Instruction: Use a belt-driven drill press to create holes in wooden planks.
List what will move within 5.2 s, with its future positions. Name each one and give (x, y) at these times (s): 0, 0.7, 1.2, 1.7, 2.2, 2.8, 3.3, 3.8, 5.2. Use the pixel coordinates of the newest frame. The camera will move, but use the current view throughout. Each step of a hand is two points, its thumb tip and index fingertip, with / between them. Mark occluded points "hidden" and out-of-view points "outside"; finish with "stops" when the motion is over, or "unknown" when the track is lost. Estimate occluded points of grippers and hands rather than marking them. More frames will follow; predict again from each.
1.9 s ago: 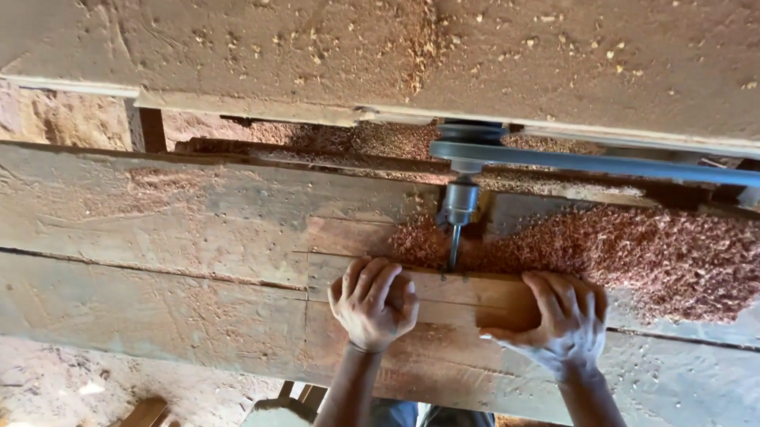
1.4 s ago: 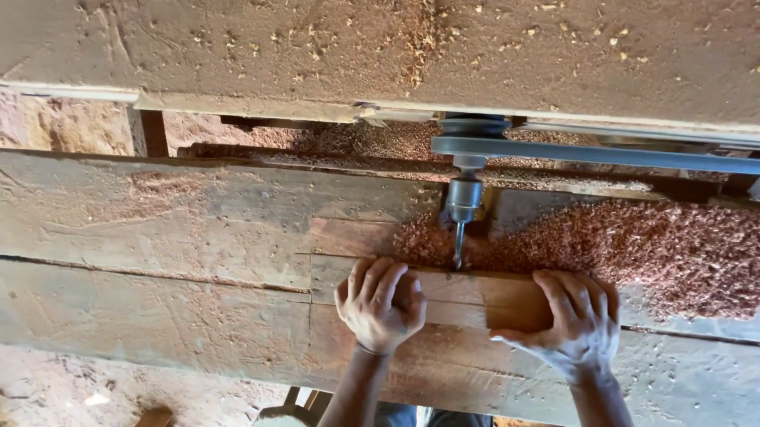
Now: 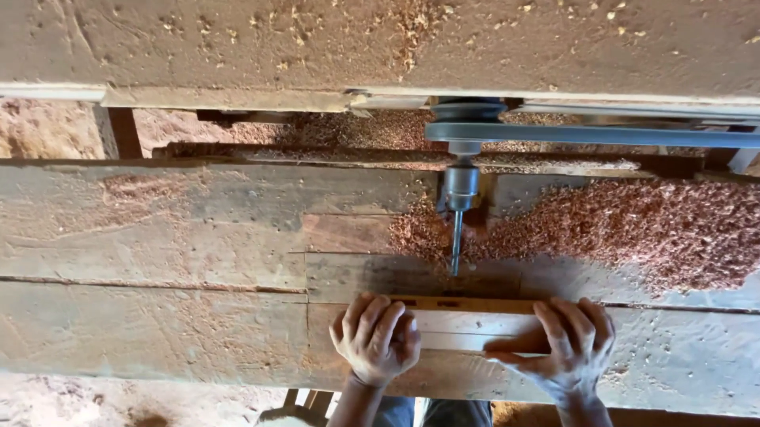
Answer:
short reddish-brown wooden plank: (473, 325) (466, 297) (467, 296) (465, 293) (468, 286) (471, 276) (471, 284) (478, 296) (477, 289)
left hand: (409, 318)/(400, 301) (399, 283)/(390, 270) (397, 278)/(390, 266) (395, 276)/(389, 265) (397, 266)/(391, 255) (398, 258)/(393, 246) (400, 267)/(391, 254) (406, 284)/(395, 270) (406, 275)/(399, 262)
right hand: (490, 348)/(542, 300) (484, 330)/(527, 274) (485, 328)/(526, 273) (485, 325)/(527, 269) (486, 317)/(529, 262) (489, 308)/(531, 251) (487, 316)/(530, 256) (496, 326)/(535, 267) (494, 318)/(537, 263)

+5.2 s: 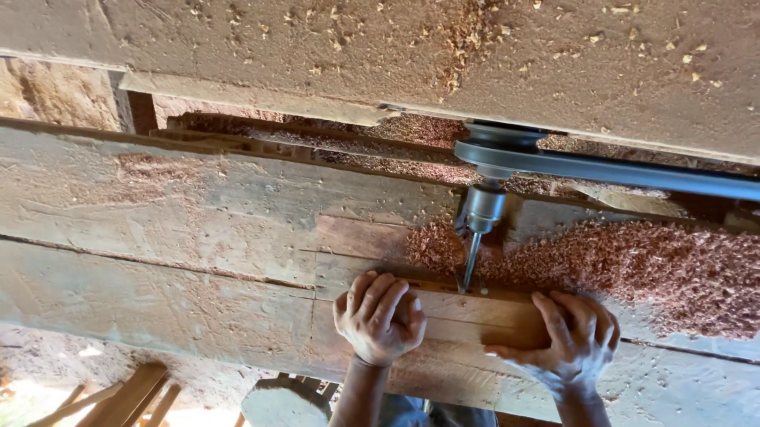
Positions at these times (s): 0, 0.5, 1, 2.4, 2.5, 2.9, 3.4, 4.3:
left hand: (408, 296)/(403, 281) (409, 294)/(403, 280) (409, 292)/(403, 278) (417, 280)/(412, 267) (417, 281)/(410, 268) (413, 287)/(406, 273) (405, 282)/(401, 266) (403, 284)/(399, 267)
right hand: (490, 346)/(541, 297) (491, 344)/(540, 296) (492, 343)/(542, 293) (499, 335)/(550, 284) (498, 335)/(549, 284) (495, 337)/(547, 288) (484, 339)/(539, 289) (486, 338)/(538, 288)

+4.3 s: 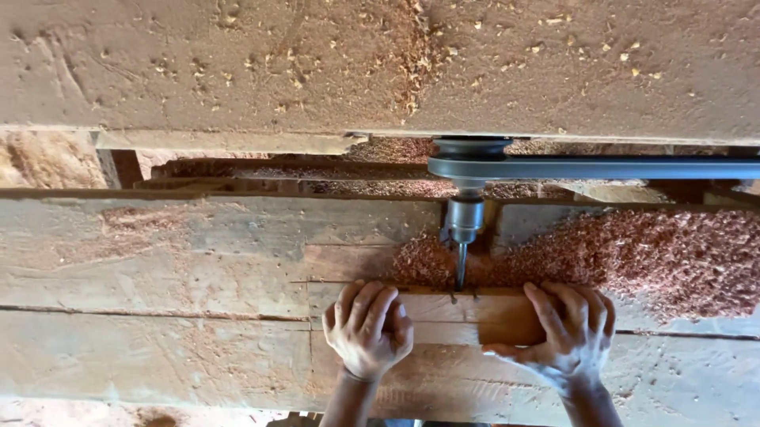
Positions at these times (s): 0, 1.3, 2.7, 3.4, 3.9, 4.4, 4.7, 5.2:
short reddish-brown wooden plank: (470, 317) (469, 320) (454, 331) (456, 323) (457, 318) (456, 318) (454, 341) (449, 332)
left hand: (396, 302)/(390, 285) (398, 300)/(393, 287) (423, 318)/(399, 298) (423, 314)/(397, 292) (423, 307)/(399, 287) (422, 305)/(399, 286) (420, 329)/(398, 310) (416, 322)/(392, 304)
right hand: (487, 346)/(531, 288) (499, 347)/(542, 295) (479, 363)/(518, 306) (482, 355)/(517, 297) (483, 350)/(520, 293) (478, 350)/(519, 292) (478, 371)/(517, 310) (475, 365)/(515, 306)

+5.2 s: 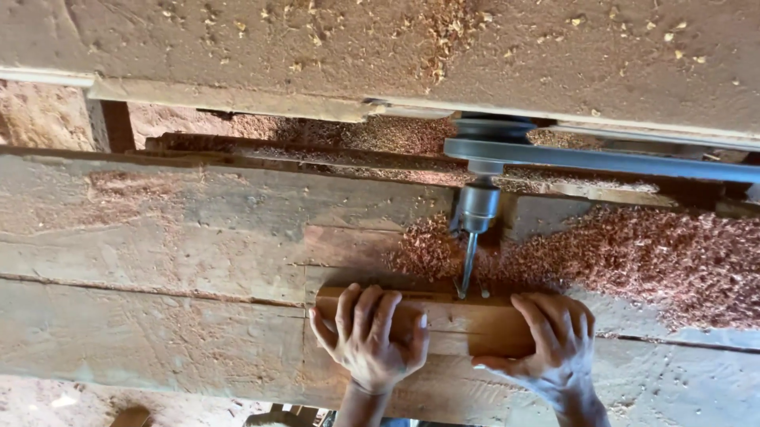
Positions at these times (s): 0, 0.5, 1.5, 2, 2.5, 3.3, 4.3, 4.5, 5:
short reddish-brown wooden plank: (451, 325) (449, 326) (451, 317) (453, 312) (452, 310) (456, 324) (460, 321) (462, 318) (456, 318)
left hand: (417, 311)/(393, 292) (416, 312)/(393, 291) (419, 303)/(396, 282) (420, 300)/(397, 279) (420, 295)/(397, 276) (421, 310)/(397, 290) (425, 309)/(402, 287) (429, 301)/(404, 280) (422, 304)/(398, 283)
right hand: (476, 361)/(520, 302) (477, 360)/(519, 305) (479, 350)/(522, 296) (481, 347)/(522, 293) (478, 345)/(522, 288) (481, 359)/(523, 300) (484, 356)/(524, 302) (485, 351)/(528, 301) (481, 350)/(522, 295)

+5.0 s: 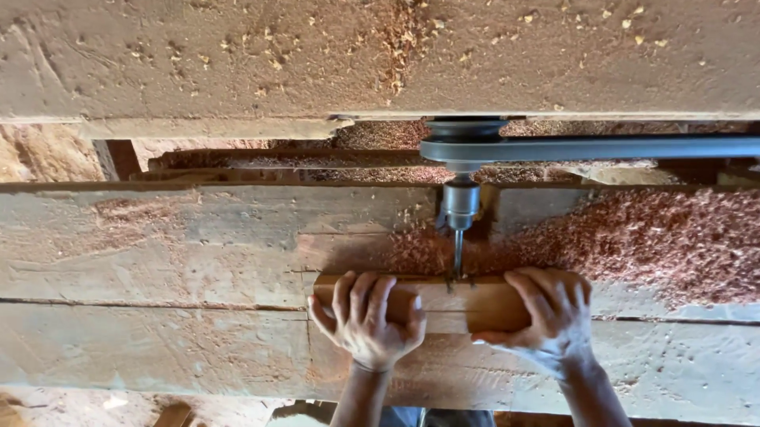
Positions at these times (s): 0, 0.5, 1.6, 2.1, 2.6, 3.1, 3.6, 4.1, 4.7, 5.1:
short reddish-brown wooden plank: (449, 305) (444, 325) (438, 315) (439, 311) (438, 309) (439, 304) (438, 301) (440, 315) (439, 315) (441, 306)
left hand: (414, 293)/(390, 275) (410, 315)/(386, 296) (401, 303)/(382, 284) (401, 301)/(381, 282) (401, 296)/(382, 278) (402, 293)/(383, 274) (402, 290)/(381, 271) (405, 302)/(381, 283) (406, 300)/(386, 282) (403, 292)/(381, 272)
right hand: (476, 333)/(513, 277) (469, 358)/(510, 301) (467, 345)/(503, 288) (471, 342)/(503, 286) (470, 342)/(505, 283) (470, 337)/(505, 281) (469, 333)/(507, 277) (467, 343)/(504, 283) (469, 345)/(508, 291) (468, 335)/(506, 281)

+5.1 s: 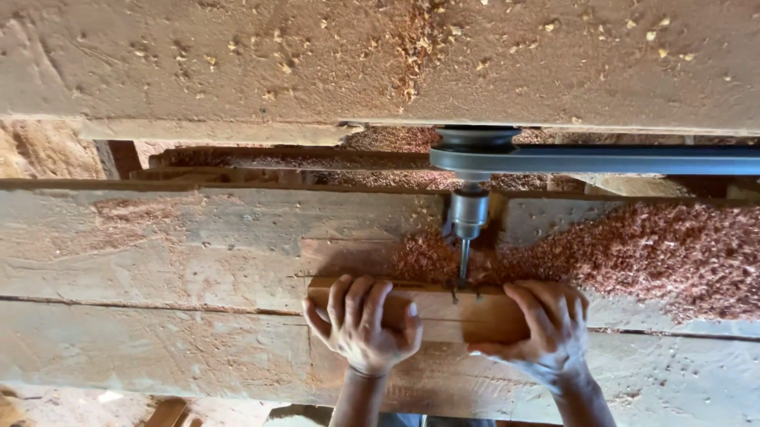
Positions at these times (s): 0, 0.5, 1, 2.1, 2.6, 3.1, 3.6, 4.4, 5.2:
short reddish-brown wooden plank: (444, 313) (447, 322) (450, 317) (443, 310) (454, 312) (445, 311) (444, 318) (434, 325) (431, 316)
left hand: (406, 298)/(384, 278) (410, 313)/(388, 295) (412, 305)/(390, 283) (404, 300)/(383, 280) (412, 298)/(390, 280) (407, 300)/(388, 277) (404, 306)/(385, 284) (426, 313)/(404, 292) (423, 307)/(400, 284)
right hand: (470, 342)/(510, 289) (473, 355)/(511, 294) (475, 348)/(512, 291) (469, 343)/(509, 285) (478, 345)/(518, 286) (468, 342)/(513, 286) (468, 350)/(510, 291) (458, 360)/(499, 302) (457, 352)/(496, 298)

